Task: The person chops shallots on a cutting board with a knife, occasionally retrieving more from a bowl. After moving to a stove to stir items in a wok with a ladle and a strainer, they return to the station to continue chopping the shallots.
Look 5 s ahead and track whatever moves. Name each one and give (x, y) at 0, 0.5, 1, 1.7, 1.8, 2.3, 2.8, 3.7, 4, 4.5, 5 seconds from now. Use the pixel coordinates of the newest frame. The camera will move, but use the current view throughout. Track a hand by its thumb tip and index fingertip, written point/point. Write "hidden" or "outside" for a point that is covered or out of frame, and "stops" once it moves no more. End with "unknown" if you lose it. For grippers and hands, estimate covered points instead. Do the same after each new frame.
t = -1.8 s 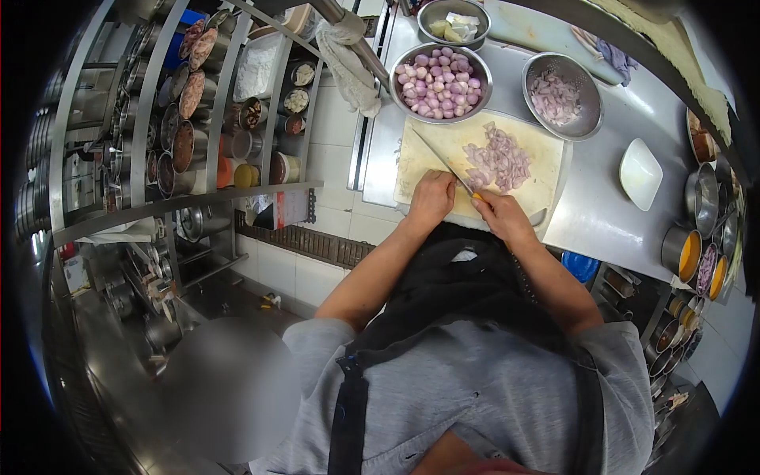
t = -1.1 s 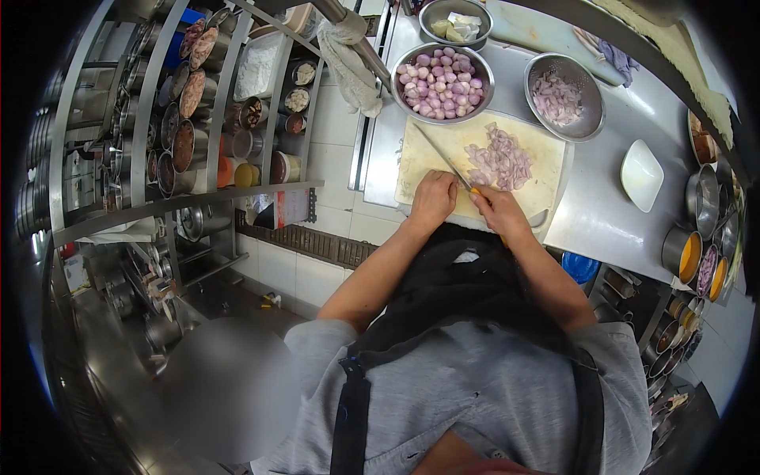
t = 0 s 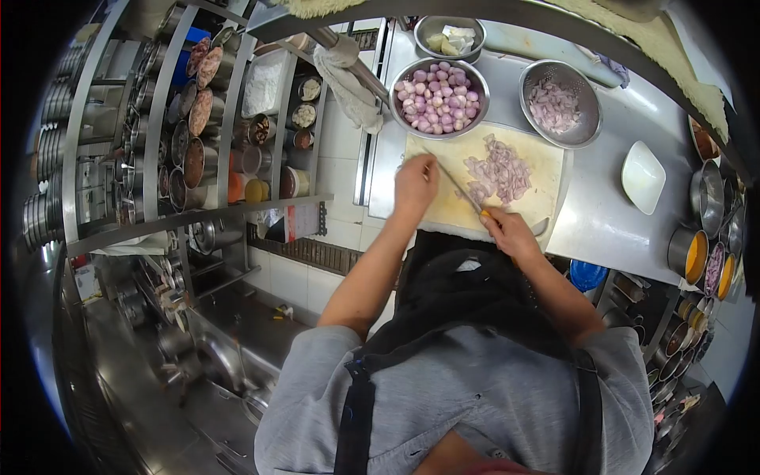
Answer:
yellow-handled knife: (461, 190) (472, 194) (469, 193) (450, 204) (449, 203) (442, 186) (440, 184) (437, 182) (438, 183) (436, 182) (445, 188)
left hand: (436, 163)/(435, 158) (467, 107)/(470, 101) (448, 187)/(444, 179) (435, 200)/(434, 194) (435, 200)/(434, 194) (439, 196)/(439, 190) stops
right hand: (483, 215)/(485, 211) (491, 218)/(491, 212) (489, 220)/(489, 216) (474, 226)/(477, 223) (474, 226)/(477, 223) (463, 209)/(467, 208) (462, 207)/(463, 198) (458, 203)/(459, 195) (459, 205)/(460, 197) (456, 202)/(459, 196) (466, 211)/(468, 206)

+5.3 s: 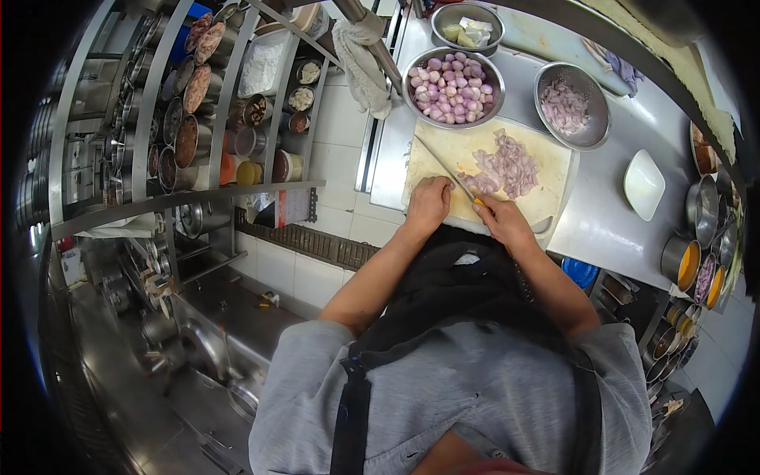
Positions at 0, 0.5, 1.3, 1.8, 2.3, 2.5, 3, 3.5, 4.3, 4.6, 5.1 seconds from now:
yellow-handled knife: (455, 178) (449, 172) (444, 173) (448, 175) (451, 179) (450, 179) (455, 174) (420, 171) (454, 182) (454, 183) (443, 173)
left hand: (447, 184)/(449, 180) (446, 184)/(448, 181) (445, 184)/(445, 182) (445, 183)/(445, 182) (444, 184)/(444, 183) (444, 184)/(445, 182) (443, 179)/(445, 171) (468, 175)/(470, 171) (432, 187)/(435, 180) (438, 183)/(441, 177) (439, 182)/(440, 177)
right hand: (475, 204)/(477, 200) (468, 197)/(469, 190) (464, 194)/(465, 190) (467, 196)/(468, 192) (470, 199)/(470, 198) (469, 198)/(468, 197) (470, 196)/(471, 190) (463, 212)/(464, 205) (478, 210)/(480, 208) (478, 209)/(480, 207) (464, 195)/(466, 190)

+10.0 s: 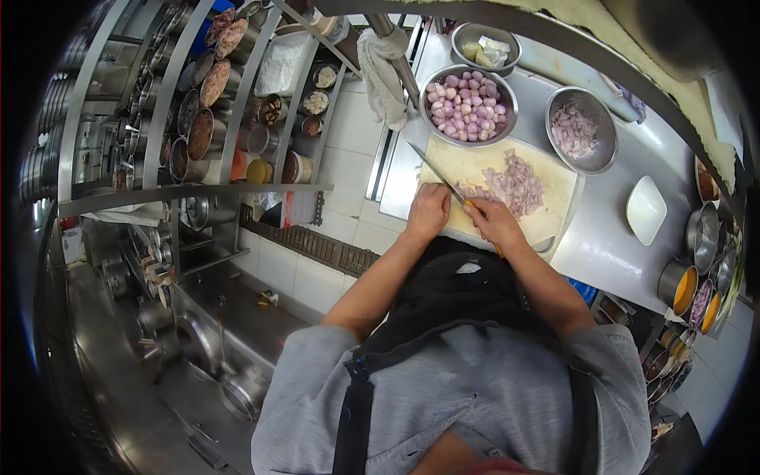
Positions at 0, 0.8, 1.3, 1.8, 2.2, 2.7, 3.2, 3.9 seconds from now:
yellow-handled knife: (448, 184) (494, 199) (469, 220) (478, 198) (467, 207) (454, 197) (470, 194) (457, 191)
peeled purple shallot: hidden hidden (453, 102) (447, 193) (444, 191) (441, 192) (449, 188) (448, 189)
left hand: (446, 192)/(447, 190) (450, 106)/(447, 104) (456, 107)/(446, 98) (447, 194)/(447, 184) (439, 196)/(438, 185) (441, 194)/(439, 186) stops
right hand: (467, 207)/(468, 203) (503, 224)/(508, 215) (485, 239)/(487, 226) (494, 223)/(497, 216) (486, 231)/(489, 228) (472, 220)/(475, 216) (485, 219)/(488, 215) (473, 213)/(476, 207)

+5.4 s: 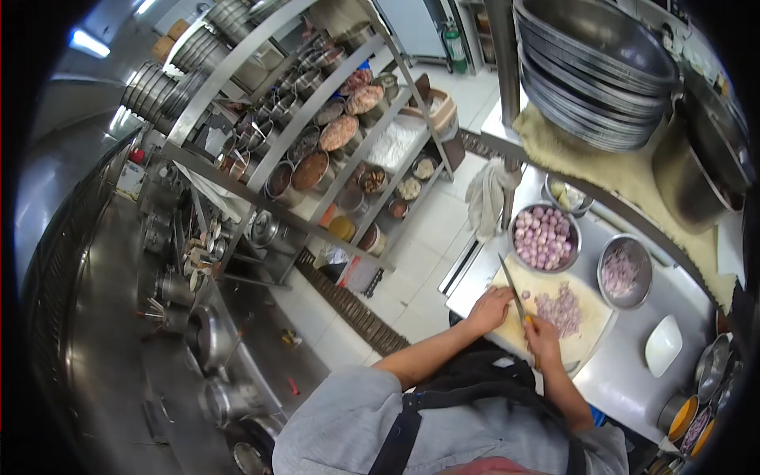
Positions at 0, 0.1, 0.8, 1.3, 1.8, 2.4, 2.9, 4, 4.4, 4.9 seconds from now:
yellow-handled knife: (519, 303) (522, 302) (517, 307) (519, 305) (512, 297) (515, 300) (513, 303) (508, 294) (514, 327) (531, 308)
purple shallot half: (525, 293) (525, 293) (525, 293) (525, 293) (525, 293) (525, 293) (525, 293) (525, 293) (520, 298) (513, 304)
left hand: (505, 301)/(511, 294) (505, 302)/(511, 296) (506, 299)/(508, 296) (506, 300)/(509, 298) (506, 300)/(509, 297) (506, 300)/(509, 297) (505, 300)/(507, 299) (506, 301)/(507, 300) (527, 291)/(527, 287) (512, 302)/(516, 298)
right hand: (525, 319)/(525, 320) (530, 323)/(529, 327) (524, 326)/(526, 322) (526, 328)/(529, 326) (519, 316)/(522, 313) (522, 318)/(525, 313) (522, 320)/(524, 319) (515, 313)/(517, 310) (514, 330)/(517, 325) (536, 332)/(538, 327)

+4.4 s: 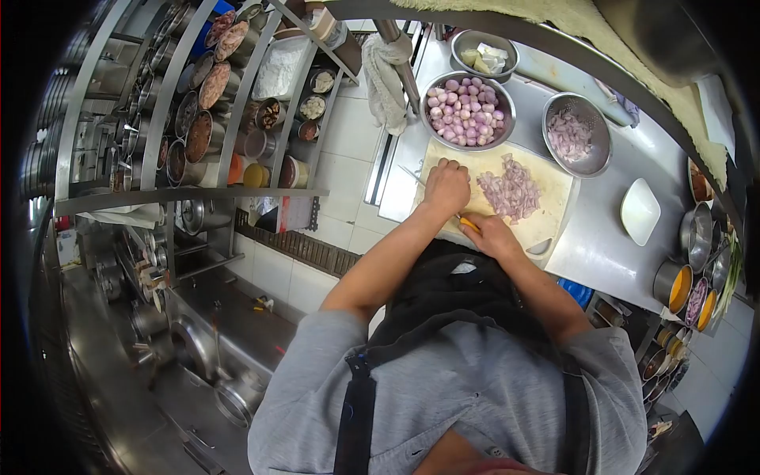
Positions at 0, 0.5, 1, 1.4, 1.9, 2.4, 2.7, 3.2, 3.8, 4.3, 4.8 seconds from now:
yellow-handled knife: (463, 220) (475, 194) (461, 203) (454, 197) (448, 190) (455, 191) (463, 196) (459, 199) (451, 188) (455, 192) (459, 190)
purple shallot half: (460, 185) (453, 195) (450, 199) (450, 198) (450, 199) (451, 198) (451, 198) (452, 197) (453, 198) hidden hidden
left hand: (465, 175)/(464, 171) (451, 192)/(453, 186) (443, 198)/(446, 194) stops
right hand: (464, 223)/(465, 216) (489, 219)/(491, 212) (476, 223)/(478, 219) (470, 217)/(471, 211) (463, 211)/(465, 204) (468, 210)/(470, 205) (480, 218)/(482, 212) (474, 219)/(476, 214) (466, 209)/(468, 204) (469, 211)/(472, 208) (474, 212)/(476, 208)

